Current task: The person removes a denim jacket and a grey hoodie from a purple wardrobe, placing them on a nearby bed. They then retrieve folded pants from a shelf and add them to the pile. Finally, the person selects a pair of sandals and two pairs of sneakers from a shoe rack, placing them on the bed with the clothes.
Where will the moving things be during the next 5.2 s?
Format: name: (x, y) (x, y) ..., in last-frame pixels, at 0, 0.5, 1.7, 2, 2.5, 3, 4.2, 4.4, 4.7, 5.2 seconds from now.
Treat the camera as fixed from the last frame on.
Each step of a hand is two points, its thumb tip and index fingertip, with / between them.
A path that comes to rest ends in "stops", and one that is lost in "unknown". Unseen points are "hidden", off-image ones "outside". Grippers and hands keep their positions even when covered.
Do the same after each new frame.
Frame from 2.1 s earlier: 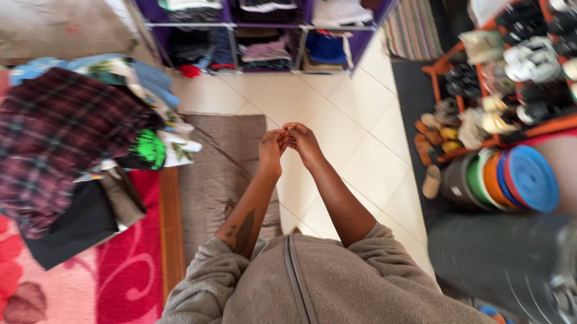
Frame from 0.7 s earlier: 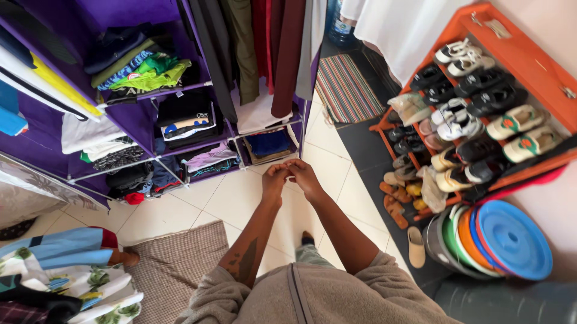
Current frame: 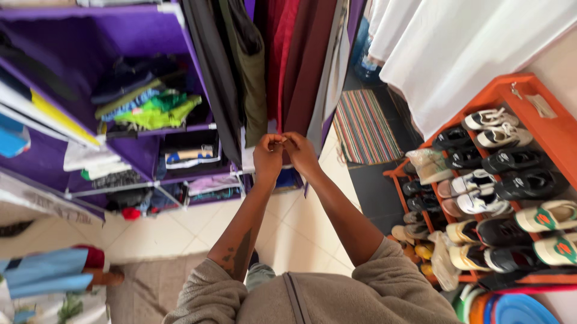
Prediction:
light blue denim jacket: hidden hidden hidden hidden hidden hidden (298, 17) (306, 20) (309, 29) (288, 15)
bunch of hanging jackets: (275, 67) (275, 67) (267, 19) (253, 20) (252, 13) (247, 11) outside outside outside outside
left hand: (279, 144)/(281, 141) (264, 26)/(264, 20) outside outside outside outside outside outside outside outside
right hand: (284, 139)/(283, 137) (273, 24)/(276, 7) outside outside outside outside outside outside outside outside

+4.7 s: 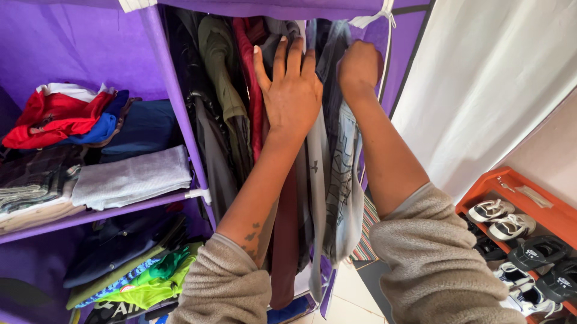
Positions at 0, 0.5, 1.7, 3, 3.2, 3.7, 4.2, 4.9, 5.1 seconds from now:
light blue denim jacket: (344, 162) (336, 165) outside outside outside outside outside outside outside
blue plastic hanger: hidden hidden (403, 296) outside outside outside outside outside outside
left hand: (312, 73)/(308, 52) (292, 83)/(302, 47) outside/(338, 317) outside outside outside outside outside outside
right hand: (351, 54)/(351, 56) (349, 84)/(357, 89) outside outside outside outside outside outside outside

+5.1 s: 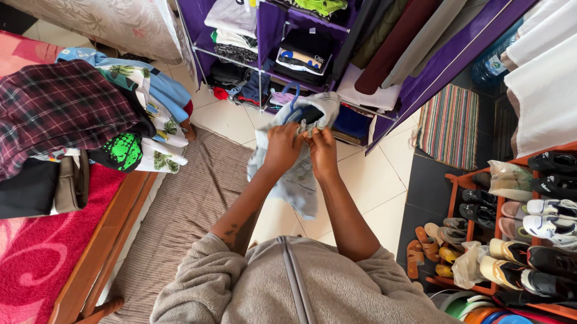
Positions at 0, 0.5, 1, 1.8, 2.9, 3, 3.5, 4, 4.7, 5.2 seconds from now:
light blue denim jacket: (293, 171) (288, 177) (277, 165) (273, 174) (255, 181) (247, 184) (226, 189) (170, 193) outside (36, 147)
blue plastic hanger: (294, 106) (296, 110) (316, 124) (314, 136) (266, 126) (257, 128) (267, 126) (196, 130) outside outside
left hand: (302, 134)/(298, 128) (294, 127)/(292, 127) (286, 123)/(288, 128) (269, 141)/(263, 147) (249, 130)/(257, 141) (242, 131)/(249, 140) (198, 141)/(195, 149) (127, 151)/(111, 148) outside (9, 115)/outside
right hand: (315, 129)/(312, 130) (306, 132)/(303, 137) (320, 128)/(335, 121) (343, 115)/(330, 126) (300, 113)/(294, 109) (282, 124)/(281, 119) (262, 142)/(263, 130) (191, 148)/(186, 143) outside outside/(3, 82)

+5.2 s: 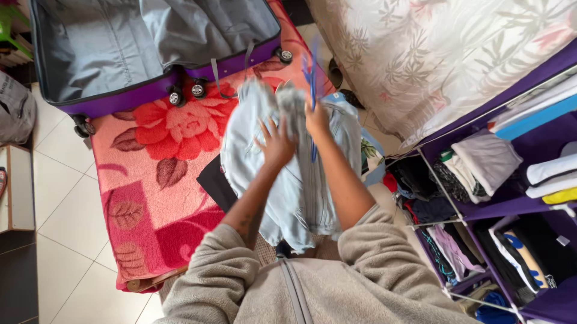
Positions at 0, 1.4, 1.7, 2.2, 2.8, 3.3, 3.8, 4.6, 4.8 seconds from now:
light blue denim jacket: (288, 171) (318, 182) (318, 182) (318, 182) hidden hidden hidden hidden hidden
blue plastic hanger: (313, 95) outside outside hidden hidden hidden hidden hidden hidden
left hand: (295, 138)/(282, 116) outside outside outside outside unknown
right hand: (306, 103)/(306, 107) outside outside outside unknown

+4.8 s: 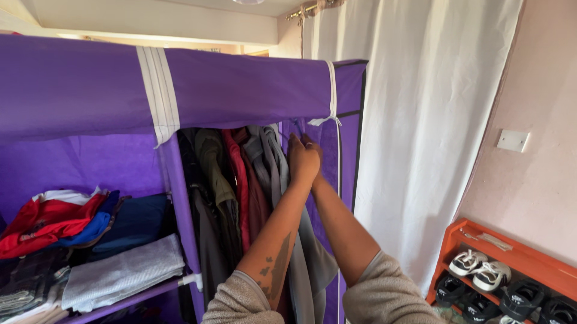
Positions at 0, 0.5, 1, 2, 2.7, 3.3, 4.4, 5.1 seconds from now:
blue plastic hanger: (298, 128) (300, 140) (308, 165) (308, 165) (308, 165) (308, 165) hidden hidden
grey zip hoodie: hidden hidden (251, 163) (284, 254) (287, 257) (278, 200) (298, 233) outside
white wire hanger: hidden hidden hidden hidden hidden hidden (289, 178) outside
bunch of hanging jackets: (243, 202) (243, 202) (234, 249) (240, 259) (236, 265) (264, 317) stops
left hand: (309, 143)/(291, 134) (310, 173)/(307, 163) (255, 187)/(216, 174) (256, 195)/(228, 173) (273, 208)/(266, 187) (293, 201)/(271, 173) (312, 284)/(306, 239) outside
right hand: (298, 142)/(300, 137) (297, 170)/(304, 153) (258, 184)/(260, 152) (280, 188)/(287, 164) (275, 169)/(280, 167) (294, 154)/(289, 171) (338, 236)/(317, 233) outside

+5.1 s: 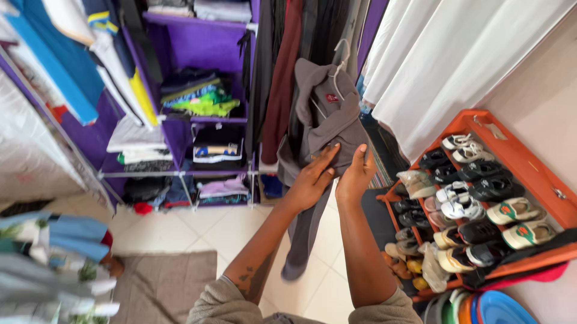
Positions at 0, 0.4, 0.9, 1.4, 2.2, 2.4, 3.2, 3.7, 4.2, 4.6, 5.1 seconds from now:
grey zip hoodie: (320, 135) (314, 188) (263, 267) outside (167, 298) (164, 296) outside outside outside outside outside
white wire hanger: (334, 83) (318, 127) (249, 200) (174, 278) (132, 289) (127, 290) (122, 305) (160, 277) (160, 244) (152, 234) hidden
left hand: (333, 171)/(337, 143) (321, 227)/(319, 203) (228, 264)/(221, 258) (143, 301)/(123, 311) (109, 305)/(111, 321) (110, 305)/outside (112, 312)/(104, 322) outside (98, 315)/(97, 312) (16, 307)/(28, 314) outside
right hand: (366, 144)/(356, 154) (375, 198)/(365, 205) (337, 235)/(321, 226) (277, 235)/(269, 234) (186, 291)/(184, 287) (190, 287)/(189, 284) (121, 304)/(126, 301) (184, 251)/(185, 255) (186, 235)/(183, 245) (181, 233)/(177, 242) outside

